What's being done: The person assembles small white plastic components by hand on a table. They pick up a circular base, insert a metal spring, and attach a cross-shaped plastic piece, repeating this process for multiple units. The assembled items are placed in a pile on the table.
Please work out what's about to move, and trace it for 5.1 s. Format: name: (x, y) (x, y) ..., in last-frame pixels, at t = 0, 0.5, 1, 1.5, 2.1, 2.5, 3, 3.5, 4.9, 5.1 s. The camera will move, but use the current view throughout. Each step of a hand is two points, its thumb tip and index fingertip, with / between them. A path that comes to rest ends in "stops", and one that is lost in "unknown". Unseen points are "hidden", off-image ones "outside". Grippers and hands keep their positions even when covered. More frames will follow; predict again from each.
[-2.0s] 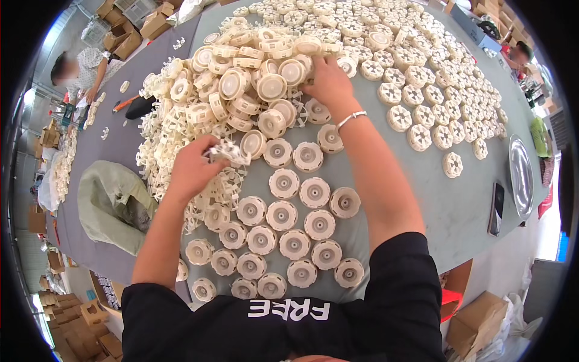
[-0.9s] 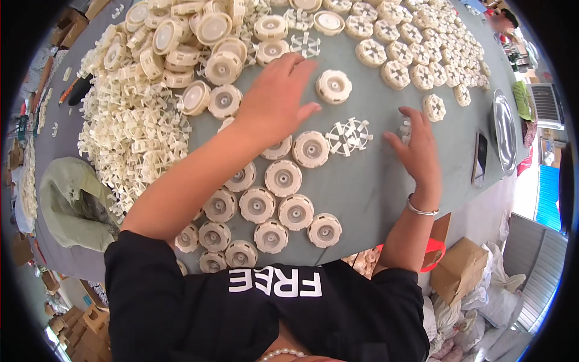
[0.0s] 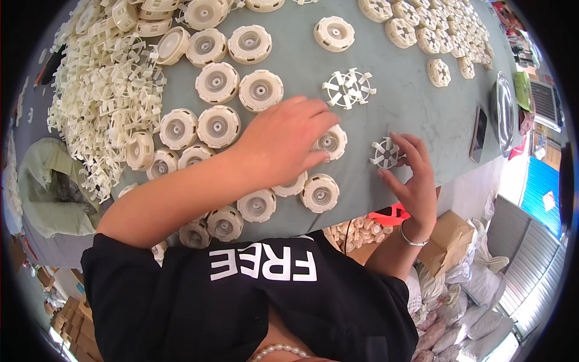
round cream plastic base: (330, 142) (326, 141) (381, 129) hidden hidden hidden hidden hidden hidden hidden
round cream plastic base: (289, 180) (289, 180) (289, 180) (313, 164) (331, 149) (328, 147) (331, 148) (338, 150) hidden hidden
round cream plastic base: (319, 193) (319, 193) (319, 193) (319, 193) (319, 193) (319, 193) (319, 193) (319, 193) (321, 177) (319, 178)
white spoked plastic insert: (386, 153) (328, 141) (380, 129) hidden hidden hidden hidden hidden hidden hidden
white spoked plastic insert: (340, 90) (340, 90) (340, 90) (362, 122) (369, 147) (357, 138) (330, 147) (336, 148) hidden hidden
white spoked plastic insert: (359, 86) (359, 86) (359, 86) (359, 86) (359, 86) (359, 86) (359, 86) (359, 86) (324, 182) (321, 183)
left hand: (319, 156)/(334, 120) (318, 152)/(324, 118) (311, 171)/(325, 126) (293, 182)/(324, 144) (317, 161)/(338, 129) (314, 155)/(327, 127) (317, 151)/(319, 123) (308, 149)/(321, 123) (312, 185)/(317, 156) (307, 182)/(317, 155)
right hand: (384, 175)/(392, 136) (335, 164)/(336, 129) (381, 155)/(385, 121) (363, 141)/(371, 97) (362, 168)/(378, 132) (355, 161)/(361, 120) (340, 169)/(336, 131) (344, 171)/(341, 136) (324, 199)/(337, 165) (316, 197)/(331, 166)

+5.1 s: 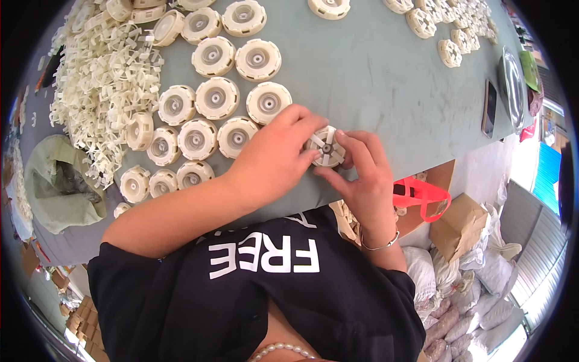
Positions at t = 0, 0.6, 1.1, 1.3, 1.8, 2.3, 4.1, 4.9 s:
round cream plastic base: (258, 60) (258, 60) (289, 62) (314, 68) (319, 69) (315, 67) hidden hidden
round cream plastic base: (244, 17) (244, 17) (244, 17) (244, 17) (244, 17) (244, 17) (316, 92) (325, 81)
white spoked plastic insert: hidden outside (370, 96) (366, 99) (367, 81) (318, 67) hidden hidden
white spoked plastic insert: hidden hidden hidden hidden hidden hidden (372, 86) (324, 83)
left hand: (313, 152)/(322, 124) (276, 109)/(267, 76) (270, 78)/(289, 41) (298, 78)/(319, 47) (309, 70)/(317, 52) (311, 72)/(315, 47) (302, 115)/(316, 69) (301, 98)/(306, 57)
right hand: (323, 170)/(337, 134) outside (381, 96)/(396, 83) (363, 118)/(373, 81) (375, 104)/(379, 65) (330, 90)/(327, 53) (376, 112)/(385, 67) (332, 106)/(333, 57)

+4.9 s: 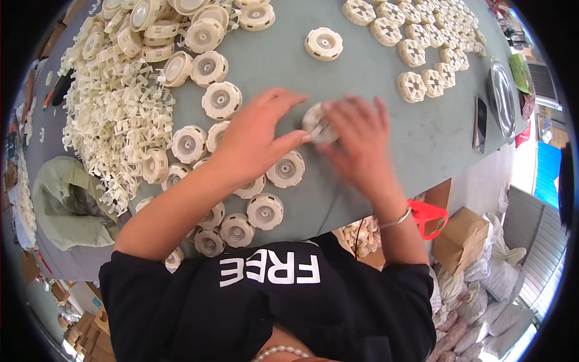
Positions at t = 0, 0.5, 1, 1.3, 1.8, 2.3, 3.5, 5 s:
round cream plastic base: (286, 168) (298, 161) (300, 161) (300, 161) hidden hidden hidden hidden
white spoked plastic insert: hidden (349, 147) (300, 161) (301, 161) hidden hidden hidden hidden
left hand: (300, 140)/(303, 100) (282, 183)/(296, 139) (287, 168)/(291, 140) (286, 168)/(294, 139) (261, 18)/outside (295, 82)/(295, 41) (198, 29)/outside (280, 232)/(283, 229)
right hand: (328, 143)/(327, 99) (345, 168)/(355, 130) (298, 181)/(312, 148) (300, 184)/(311, 147) (306, 56)/(308, 27) outside outside outside

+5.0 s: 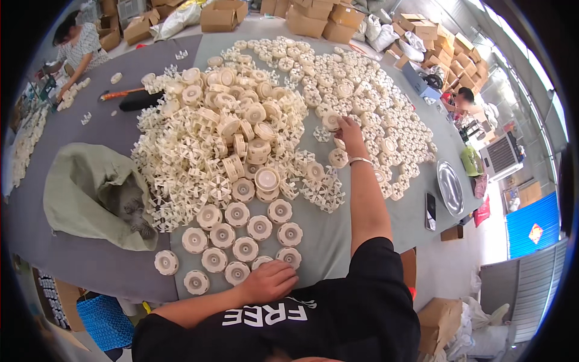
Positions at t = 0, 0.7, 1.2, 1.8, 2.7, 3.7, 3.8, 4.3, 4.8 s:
round cream plastic base: (289, 258) (289, 258) (289, 258) (289, 258) (297, 266) stops
white spoked plastic insert: hidden hidden hidden hidden (333, 236) (322, 261) (322, 260) (299, 271) (299, 270)
left hand: (291, 284)/(296, 278) (293, 292)/(301, 284) (306, 289)/(304, 285) (302, 296)/(306, 288) (293, 278)/(297, 252) (294, 284)/(299, 260) (293, 282)/(298, 260) (294, 282)/(290, 255) (297, 283)/(295, 255)
right hand: (338, 117)/(335, 118) (321, 140)/(328, 132) (317, 117)/(318, 117) (341, 127)/(341, 113) (332, 248)/(336, 226) (322, 274)/(325, 248) (321, 273)/(325, 248) (306, 284)/(301, 262) (303, 283)/(302, 259)

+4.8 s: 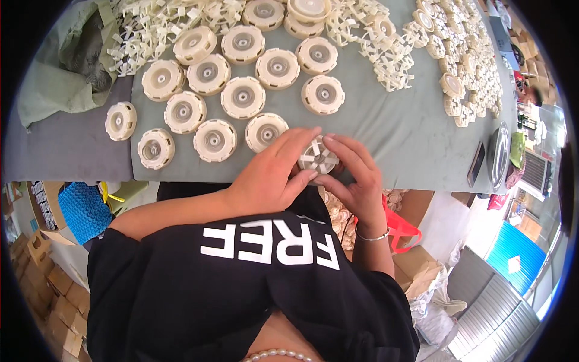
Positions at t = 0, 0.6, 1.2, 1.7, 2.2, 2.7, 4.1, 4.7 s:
round cream plastic base: (318, 155) (442, 102) hidden hidden hidden hidden hidden hidden
round cream plastic base: (323, 94) (323, 94) (338, 151) (332, 157) (331, 155) (332, 157) hidden hidden
round cream plastic base: (267, 134) (267, 134) (267, 134) (267, 134) (267, 134) (267, 134) (300, 148) (297, 145)
white spoked plastic insert: (318, 155) (441, 102) hidden hidden hidden hidden hidden hidden
white spoked plastic insert: hidden hidden (360, 124) (382, 136) (382, 135) (334, 157) hidden hidden
white spoked plastic insert: hidden hidden (313, 93) (313, 93) (313, 93) (313, 93) (313, 93) (300, 145)
left hand: (309, 173)/(318, 129) (328, 162)/(345, 117) (326, 174)/(345, 137) (323, 181)/(343, 141) (328, 180)/(332, 137) (327, 165)/(331, 131) (294, 176)/(307, 126) (288, 156)/(297, 118)
right hand: (317, 176)/(327, 139) (410, 123)/(435, 103) (391, 115)/(394, 108) (382, 144)/(381, 137) (374, 152)/(390, 121) (334, 177)/(346, 141) (362, 140)/(367, 121) (303, 169)/(306, 131)

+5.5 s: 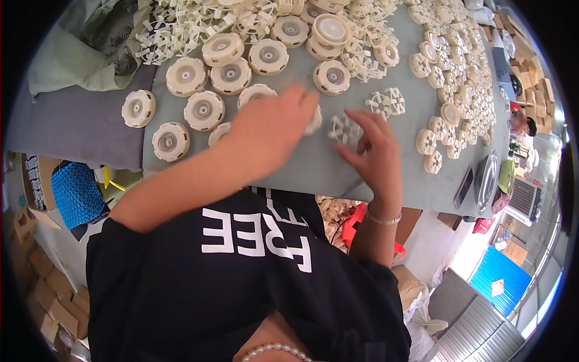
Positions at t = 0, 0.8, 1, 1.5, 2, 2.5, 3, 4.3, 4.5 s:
round cream plastic base: (307, 118) (316, 154) (313, 156) hidden hidden hidden hidden hidden hidden
round cream plastic base: (331, 77) (331, 77) (331, 77) (338, 78) (318, 150) (319, 149) (319, 150) hidden hidden
round cream plastic base: (257, 100) (257, 100) (257, 100) (257, 100) (257, 100) (257, 100) (257, 100) (298, 140) (296, 138)
white spoked plastic insert: (345, 130) (317, 154) (314, 155) hidden hidden hidden hidden hidden hidden
white spoked plastic insert: (379, 105) (379, 105) (379, 105) (379, 105) (355, 127) (352, 146) (323, 150) hidden hidden
white spoked plastic insert: (394, 100) (394, 100) (394, 100) (394, 100) (394, 100) (394, 100) (394, 100) (342, 141) (314, 141)
left hand: (288, 135)/(305, 98) (306, 165)/(314, 130) (303, 165)/(315, 132) (334, 98)/(336, 65) (307, 175)/(323, 133) (314, 167)/(326, 143) (315, 165)/(317, 126) (296, 162)/(298, 118) (296, 152)/(295, 114)
right hand: (340, 147)/(348, 114) (323, 178)/(323, 139) (317, 180)/(315, 143) (375, 123)/(386, 105) (349, 147)/(367, 119) (346, 164)/(361, 131) (330, 173)/(329, 139) (335, 159)/(349, 122) (310, 161)/(324, 123)

